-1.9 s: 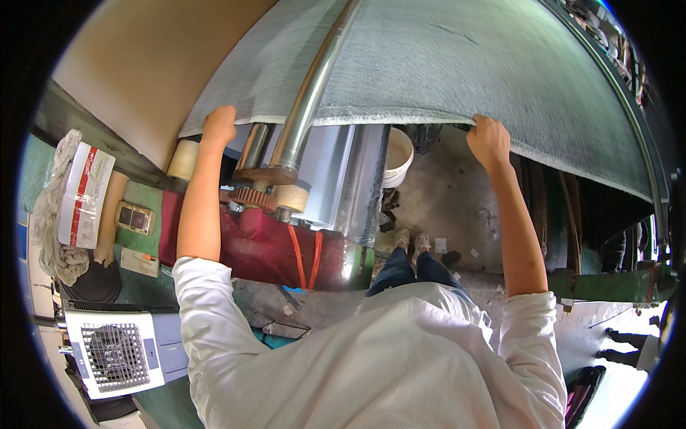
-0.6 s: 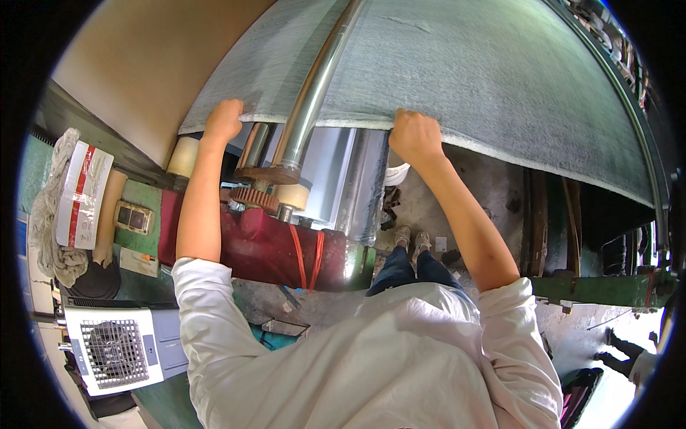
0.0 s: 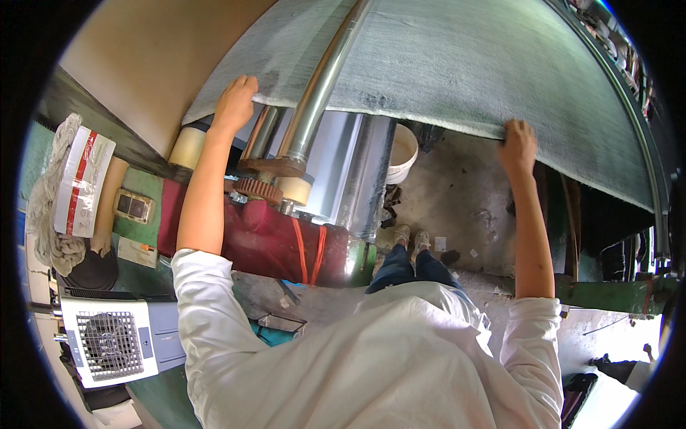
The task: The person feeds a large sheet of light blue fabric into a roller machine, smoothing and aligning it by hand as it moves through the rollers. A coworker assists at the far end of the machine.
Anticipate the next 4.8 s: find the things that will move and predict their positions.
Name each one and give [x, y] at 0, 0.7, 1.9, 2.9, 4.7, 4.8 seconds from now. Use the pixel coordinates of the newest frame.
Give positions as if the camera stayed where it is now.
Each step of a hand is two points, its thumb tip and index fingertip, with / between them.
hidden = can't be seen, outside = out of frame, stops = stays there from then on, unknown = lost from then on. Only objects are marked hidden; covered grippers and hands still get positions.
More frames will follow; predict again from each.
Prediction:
large light blue fabric sheet: [429, 59] [450, 62] [428, 55] [424, 48] [526, 84] [535, 93]
left hand: [245, 97]/[250, 92] [236, 106]/[242, 102] [241, 110]/[245, 106] [234, 115]/[239, 113] [228, 93]/[230, 94] [245, 87]/[248, 87]
right hand: [506, 139]/[509, 128] [477, 150]/[479, 149] [418, 134]/[419, 132] [495, 127]/[498, 114] [406, 131]/[410, 128] [405, 131]/[409, 128]

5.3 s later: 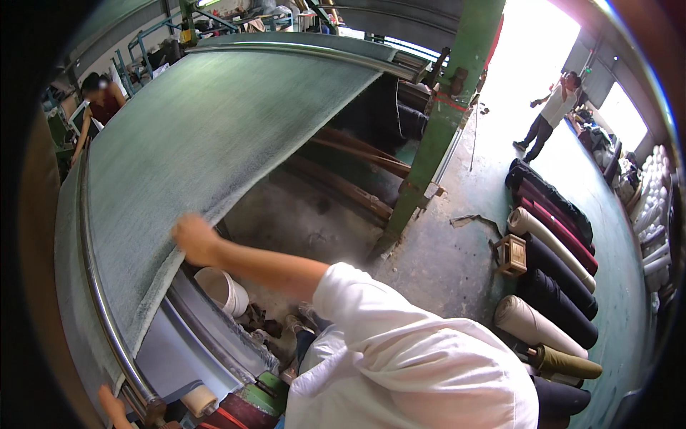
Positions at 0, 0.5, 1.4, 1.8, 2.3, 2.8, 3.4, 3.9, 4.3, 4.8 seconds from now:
large light blue fabric sheet: [195, 156] [200, 156] [199, 159] [196, 162] [194, 165] [191, 160] [192, 160] [193, 159] [147, 191] [132, 206]
right hand: [186, 246]/[183, 240] [216, 259]/[219, 258] [190, 298]/[192, 294] [179, 313]/[181, 310] [166, 335]/[167, 333] [197, 238]/[194, 233] [212, 262]/[214, 259] [198, 278]/[198, 274] [192, 279]/[189, 273] [181, 288]/[174, 283]

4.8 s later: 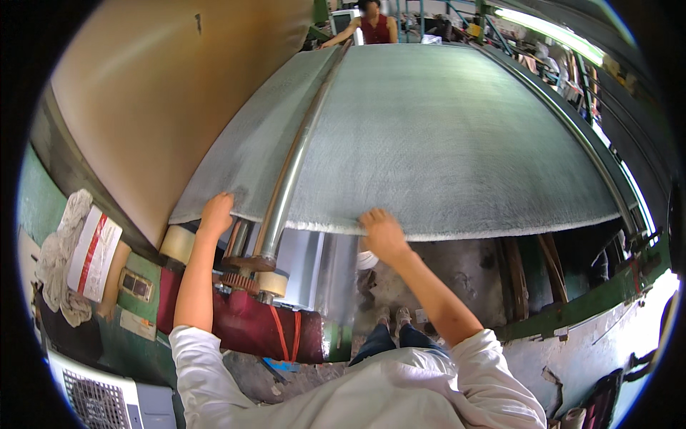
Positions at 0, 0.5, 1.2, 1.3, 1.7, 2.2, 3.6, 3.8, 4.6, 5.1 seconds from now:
large light blue fabric sheet: [386, 145] [365, 149] [386, 161] [385, 162] [382, 165] [372, 173] [366, 190] [364, 192] [365, 198] [366, 199]
right hand: [372, 230]/[369, 221] [456, 228]/[456, 227] [417, 234]/[418, 230] [414, 235]/[415, 230] [395, 237]/[394, 228] [472, 228]/[471, 226] [396, 243]/[398, 235] [389, 244]/[389, 234] [448, 242]/[447, 237] [421, 245]/[421, 239]

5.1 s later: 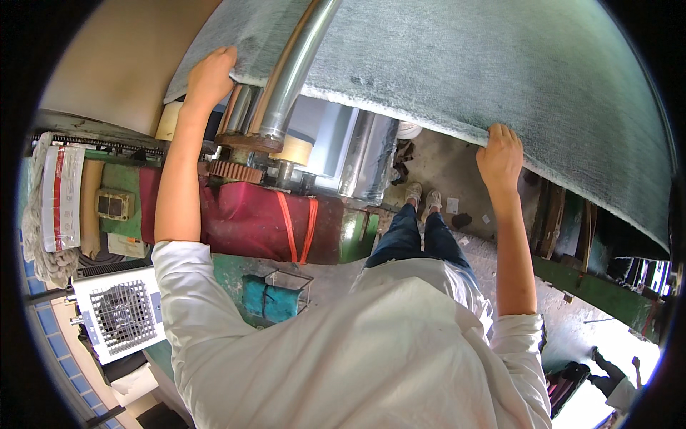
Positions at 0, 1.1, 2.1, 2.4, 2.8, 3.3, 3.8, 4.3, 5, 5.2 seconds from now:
large light blue fabric sheet: [434, 62] [427, 47] [430, 50] [430, 50] [433, 48] [434, 54] [440, 69] [438, 64] [430, 56] [422, 48]
left hand: [219, 71]/[230, 63] [210, 80]/[217, 73] [218, 76]/[224, 68] [219, 78]/[225, 71] [216, 81]/[221, 75] [214, 79]/[219, 73] [213, 77]/[217, 74] [215, 76]/[222, 70] [212, 76]/[217, 72] [220, 72]/[225, 66]
right hand: [490, 144]/[493, 137] [564, 149]/[567, 134] [495, 146]/[496, 137] [481, 138]/[484, 130] [458, 130]/[460, 122] [548, 146]/[551, 136] [516, 153]/[517, 148] [495, 143]/[497, 137] [487, 131]/[488, 114] [555, 146]/[557, 131]

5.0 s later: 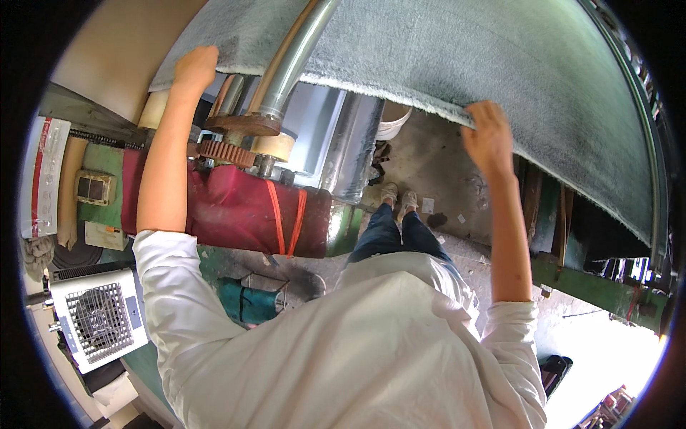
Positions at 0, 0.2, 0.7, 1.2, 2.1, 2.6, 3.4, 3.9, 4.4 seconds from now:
large light blue fabric sheet: [423, 54] [417, 46] [423, 54] [426, 52] [421, 39] [413, 9] [506, 47] [522, 56] [531, 57]
left hand: [203, 62]/[208, 58] [212, 58]/[217, 52] [208, 63]/[212, 59] [204, 62]/[209, 59] [215, 65]/[221, 62] [224, 60]/[228, 55] [214, 67]/[217, 60] [209, 58]/[214, 52] [213, 57]/[217, 53]
right hand: [472, 126]/[474, 110] [536, 142]/[538, 128] [499, 145]/[502, 144] [474, 135]/[477, 129] [444, 124]/[446, 109] [516, 145]/[517, 140] [452, 130]/[456, 124] [438, 125]/[439, 115] [503, 145]/[508, 143]

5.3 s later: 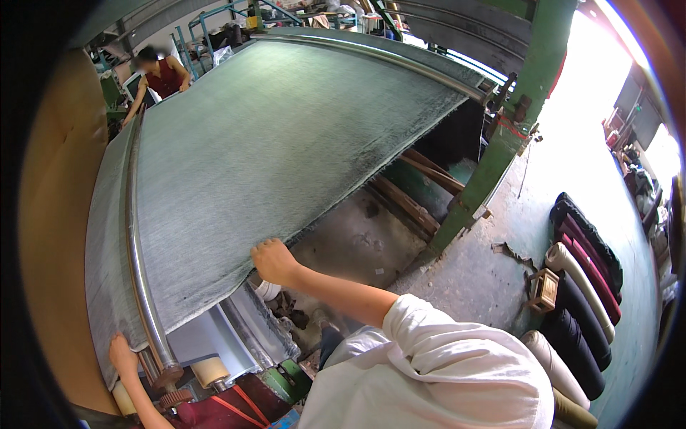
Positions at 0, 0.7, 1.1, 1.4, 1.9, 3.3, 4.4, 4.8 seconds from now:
large light blue fabric sheet: [252, 161] [253, 147] [257, 150] [255, 151] [252, 153] [197, 186] [195, 201] [194, 206]
left hand: [123, 346]/[122, 343] [122, 346]/[121, 337] [122, 347]/[122, 344] [124, 345]/[124, 339] [122, 345]/[120, 338] [128, 360]/[128, 356] [129, 352]/[128, 344] [129, 363]/[129, 358]
right hand: [262, 263]/[261, 259] [306, 207]/[308, 203] [293, 244]/[295, 239] [281, 252]/[284, 247] [262, 266]/[264, 260] [296, 241]/[295, 237] [336, 210]/[336, 209] [325, 215]/[324, 214]

